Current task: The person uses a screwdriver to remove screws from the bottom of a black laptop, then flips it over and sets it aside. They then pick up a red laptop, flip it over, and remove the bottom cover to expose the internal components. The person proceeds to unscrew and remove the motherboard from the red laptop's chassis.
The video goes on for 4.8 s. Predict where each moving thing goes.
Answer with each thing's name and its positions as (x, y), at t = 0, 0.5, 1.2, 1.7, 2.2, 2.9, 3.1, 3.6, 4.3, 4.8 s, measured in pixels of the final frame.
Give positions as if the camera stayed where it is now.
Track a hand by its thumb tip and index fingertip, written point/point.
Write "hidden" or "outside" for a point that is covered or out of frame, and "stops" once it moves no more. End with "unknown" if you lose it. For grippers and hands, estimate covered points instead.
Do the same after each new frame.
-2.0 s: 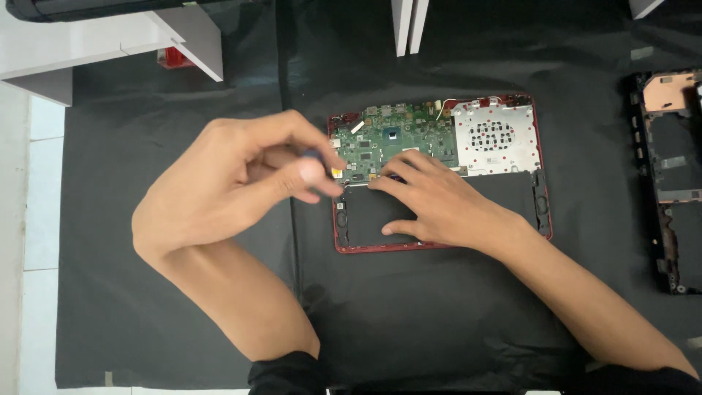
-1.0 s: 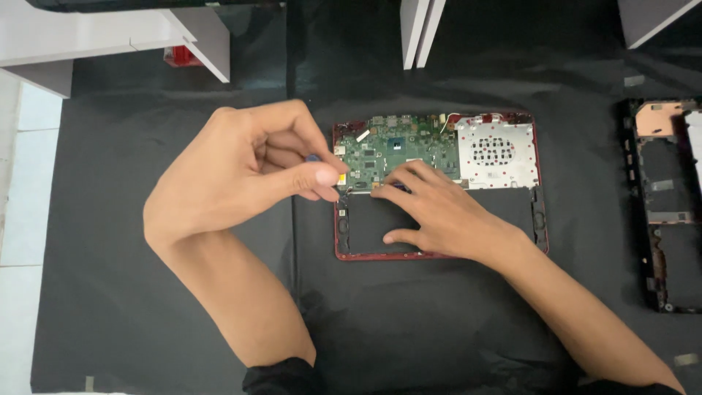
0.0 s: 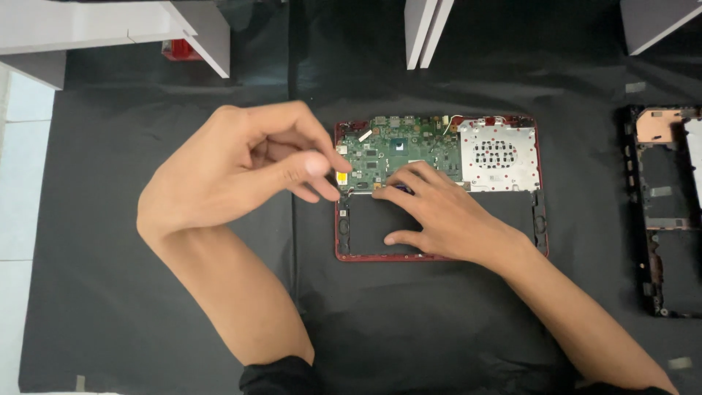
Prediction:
small black and blue screwdriver: (328, 176) (322, 162) (329, 160) (330, 159) (329, 158) (336, 175) (335, 167) (334, 171) (335, 159) (318, 147)
tiny motherboard screw: (344, 194) (341, 194) (345, 192) (346, 192) (346, 191) (347, 191) (347, 191) (347, 191) (371, 192) (388, 179)
left hand: (317, 153)/(338, 154) (317, 140)/(328, 140) (324, 137)/(334, 139) (324, 135)/(337, 136) (321, 134)/(334, 135) (326, 149)/(336, 151) (330, 154)/(343, 149) (322, 149)/(340, 152) (296, 118)/(321, 129) (267, 102)/(302, 114)
right hand: (389, 246)/(378, 196) (389, 245)/(378, 197) (389, 243)/(369, 196) (389, 243)/(369, 197) (389, 243)/(368, 196) (390, 242)/(370, 196) (389, 243)/(370, 196) (388, 243)/(370, 196) (383, 222)/(378, 183) (394, 187)/(393, 178)

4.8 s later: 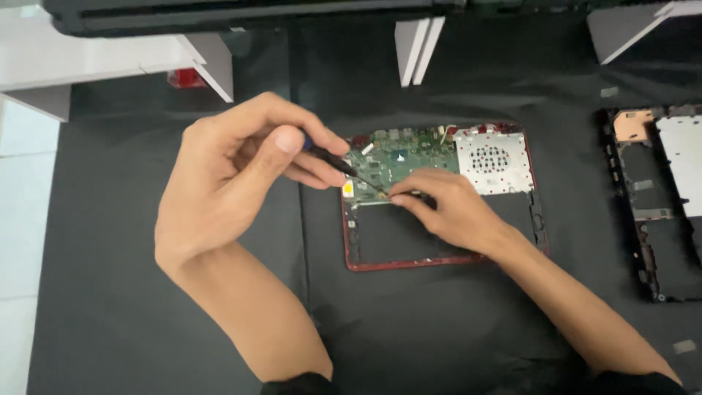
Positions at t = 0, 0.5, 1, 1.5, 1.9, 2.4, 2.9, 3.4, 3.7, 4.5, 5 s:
small black and blue screwdriver: (341, 165) (247, 141) (232, 146) (292, 149) (277, 151) (316, 204) (337, 230) stops
tiny motherboard screw: (389, 195) (321, 124) hidden hidden hidden hidden hidden hidden hidden hidden hidden
left hand: (297, 129)/(323, 138) (189, 106)/(221, 112) (185, 107)/(223, 111) (263, 108)/(286, 114) (246, 113)/(266, 123) (303, 193)/(315, 187) (329, 288)/(328, 273) (339, 291)/(335, 279) (381, 232)/(381, 214) (391, 220)/(386, 186) (392, 219)/(388, 185)
right hand: (395, 202)/(393, 194) (326, 126)/(323, 120) (405, 184)/(408, 161) (436, 273)/(419, 193) (424, 276)/(398, 188) (415, 279)/(393, 183) (414, 281)/(395, 186) (408, 282)/(396, 187) (403, 277)/(397, 186) stops

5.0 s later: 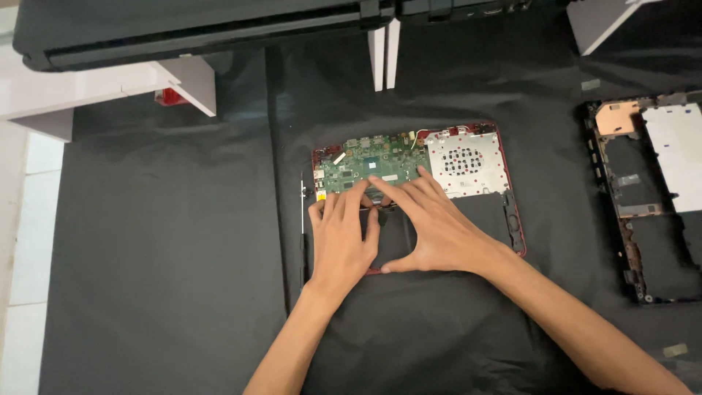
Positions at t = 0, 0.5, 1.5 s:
left hand: (373, 213)/(366, 180) (374, 213)/(368, 181) (302, 205)/(313, 186)

